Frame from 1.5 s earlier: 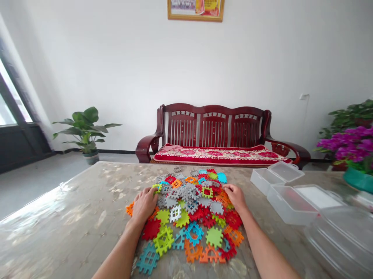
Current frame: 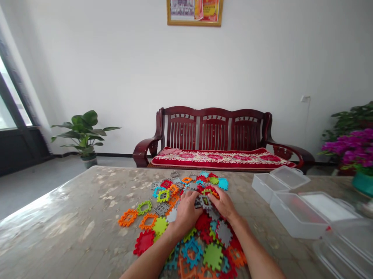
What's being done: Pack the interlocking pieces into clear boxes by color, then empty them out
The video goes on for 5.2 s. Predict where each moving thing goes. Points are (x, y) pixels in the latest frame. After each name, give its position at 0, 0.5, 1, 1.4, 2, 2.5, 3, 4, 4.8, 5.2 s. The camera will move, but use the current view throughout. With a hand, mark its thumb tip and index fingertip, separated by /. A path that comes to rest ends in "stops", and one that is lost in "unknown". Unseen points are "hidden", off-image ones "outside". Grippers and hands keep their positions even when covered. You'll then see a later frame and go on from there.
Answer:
pile of colorful interlocking pieces: (192, 217) (197, 215) (188, 220) (188, 221) (194, 218) (195, 215) (195, 217) (196, 216) (198, 212) (202, 213)
left hand: (198, 208)/(201, 200) (195, 190)/(202, 183) (156, 200)/(151, 191) (164, 206)/(161, 191) (174, 183)/(176, 180) (182, 184)/(175, 178) (180, 185)/(179, 184) (180, 186)/(182, 181) (199, 182)/(198, 173) (205, 186)/(204, 175)
right hand: (209, 194)/(208, 187) (223, 183)/(220, 182) (222, 185)/(218, 183) (210, 198)/(208, 190) (226, 185)/(218, 186) (226, 187)/(221, 189) (225, 187)/(220, 190) stops

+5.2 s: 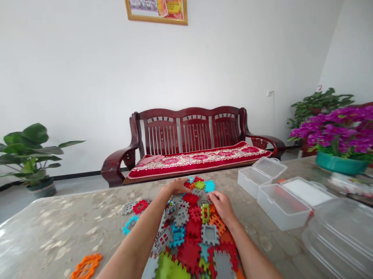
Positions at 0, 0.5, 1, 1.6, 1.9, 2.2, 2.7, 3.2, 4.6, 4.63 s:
pile of colorful interlocking pieces: (189, 229) (189, 231) (181, 247) (179, 254) (178, 250) (180, 248) (181, 244) (178, 246) (171, 246) (171, 246)
left hand: (190, 194)/(189, 181) (187, 191)/(189, 187) (183, 221)/(184, 222) outside outside/(172, 262) outside/(170, 257) (151, 242)/(162, 233) (140, 226)/(139, 212) (130, 241)/(135, 217) (129, 242)/(135, 216)
right hand: (209, 194)/(207, 199) (209, 194)/(207, 198) (211, 193)/(208, 196) (216, 191)/(213, 193) (211, 197)/(209, 195) (214, 199)/(211, 198) (214, 198)/(212, 200) (212, 200)/(210, 197) (174, 236)/(170, 224) (175, 232)/(172, 219)

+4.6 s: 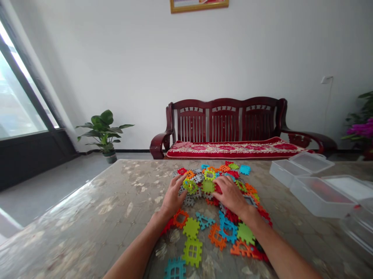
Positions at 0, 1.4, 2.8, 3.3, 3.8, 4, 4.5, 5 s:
pile of colorful interlocking pieces: (213, 200) (213, 199) (217, 197) (219, 197) (219, 200) (218, 196) (214, 194) (213, 192)
teal window piece: (175, 270) (175, 270) (173, 266) (179, 217) (188, 193) stops
left hand: (184, 191)/(187, 176) (174, 191)/(178, 186) (169, 278)/(184, 254) (179, 220)/(183, 216) (224, 264)/(219, 207) (238, 243)/(229, 204) (236, 218)/(238, 196) (235, 204)/(241, 190)
right hand: (215, 193)/(212, 184) (210, 199)/(203, 190) (202, 208)/(198, 206) (207, 195)/(203, 194) (246, 187)/(248, 182) (246, 191)/(248, 185) (240, 189)/(242, 187) unknown

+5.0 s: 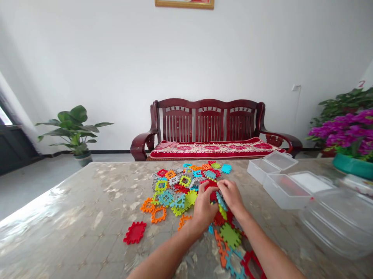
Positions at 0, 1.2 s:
left hand: (213, 205)/(220, 190) (242, 270)/(231, 221)

